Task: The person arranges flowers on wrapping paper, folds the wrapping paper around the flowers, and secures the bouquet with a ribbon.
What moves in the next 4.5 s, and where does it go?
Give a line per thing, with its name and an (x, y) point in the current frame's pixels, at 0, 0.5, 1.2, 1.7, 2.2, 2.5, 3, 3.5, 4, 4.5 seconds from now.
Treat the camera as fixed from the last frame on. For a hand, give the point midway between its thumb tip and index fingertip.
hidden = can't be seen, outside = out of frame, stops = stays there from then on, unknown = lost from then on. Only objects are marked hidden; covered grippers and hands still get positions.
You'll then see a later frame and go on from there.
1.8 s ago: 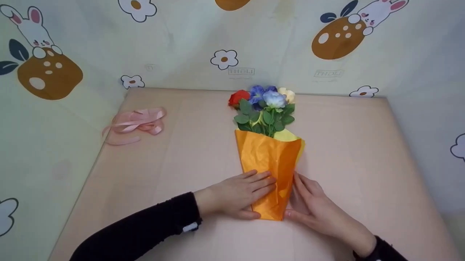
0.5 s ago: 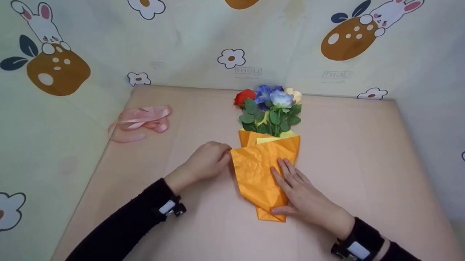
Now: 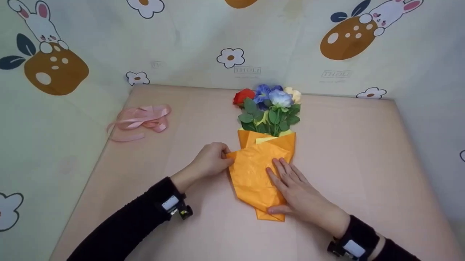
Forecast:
left hand: (229, 163) (223, 167) (232, 162) (257, 180) (267, 190) (267, 194) stops
right hand: (265, 192) (267, 188) (269, 186) (271, 183) (273, 164) (276, 161) unknown

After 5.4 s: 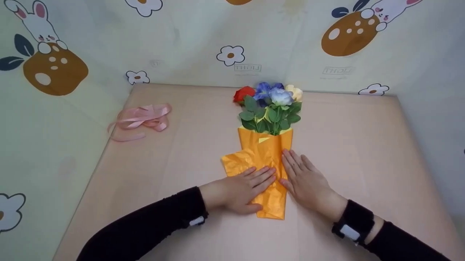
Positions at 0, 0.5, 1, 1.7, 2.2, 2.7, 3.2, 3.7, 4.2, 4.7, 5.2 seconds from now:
left hand: (266, 195) (267, 193) (271, 168) (259, 157) unknown
right hand: (278, 171) (276, 197) unknown

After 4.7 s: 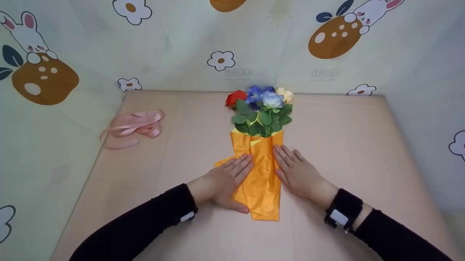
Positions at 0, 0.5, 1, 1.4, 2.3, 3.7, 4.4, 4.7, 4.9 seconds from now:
right hand: (272, 163) (272, 189) (272, 190) unknown

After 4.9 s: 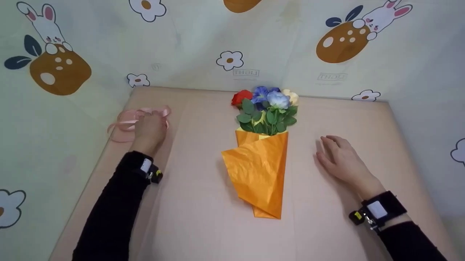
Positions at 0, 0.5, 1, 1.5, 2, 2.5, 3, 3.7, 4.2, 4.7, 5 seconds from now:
pink satin ribbon: (142, 120) (145, 120) (143, 120) (166, 121) (240, 130) (244, 132) (245, 136) (255, 136) (256, 139) stops
left hand: (159, 124) (183, 108) (165, 120) (186, 106) (258, 126) (249, 136) (212, 120) (194, 129) (187, 130) (190, 121) (221, 143)
right hand: (318, 147) (310, 135) (301, 134) (297, 132) (275, 128) (295, 130) (314, 131) (346, 131) (360, 133) (286, 141) (276, 147)

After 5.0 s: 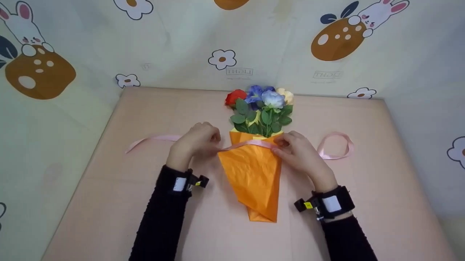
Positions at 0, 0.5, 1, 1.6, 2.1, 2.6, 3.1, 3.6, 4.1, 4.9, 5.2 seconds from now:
pink satin ribbon: (250, 143) (249, 136) (253, 113) (257, 146) (257, 145) (257, 155) (258, 207) (258, 223) stops
left hand: (214, 145) (209, 136) (165, 109) (188, 146) (218, 144) unknown
right hand: (271, 148) (284, 145) (347, 127) (347, 157) (292, 155) (293, 167) (309, 212) (312, 230) (287, 194) (257, 184) (258, 184)

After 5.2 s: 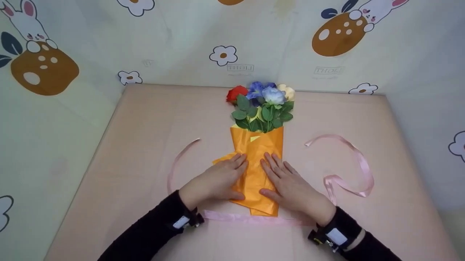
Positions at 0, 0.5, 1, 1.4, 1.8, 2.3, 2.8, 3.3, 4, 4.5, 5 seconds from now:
left hand: (245, 180) (241, 183) (241, 183) (239, 183) (240, 180) (239, 170) (241, 166) (242, 165) (238, 154) (239, 154) (241, 158)
right hand: (259, 179) (265, 181) (271, 173) (267, 173) (261, 169) (255, 169) (256, 167) (253, 174) (250, 185) (252, 185) (265, 197)

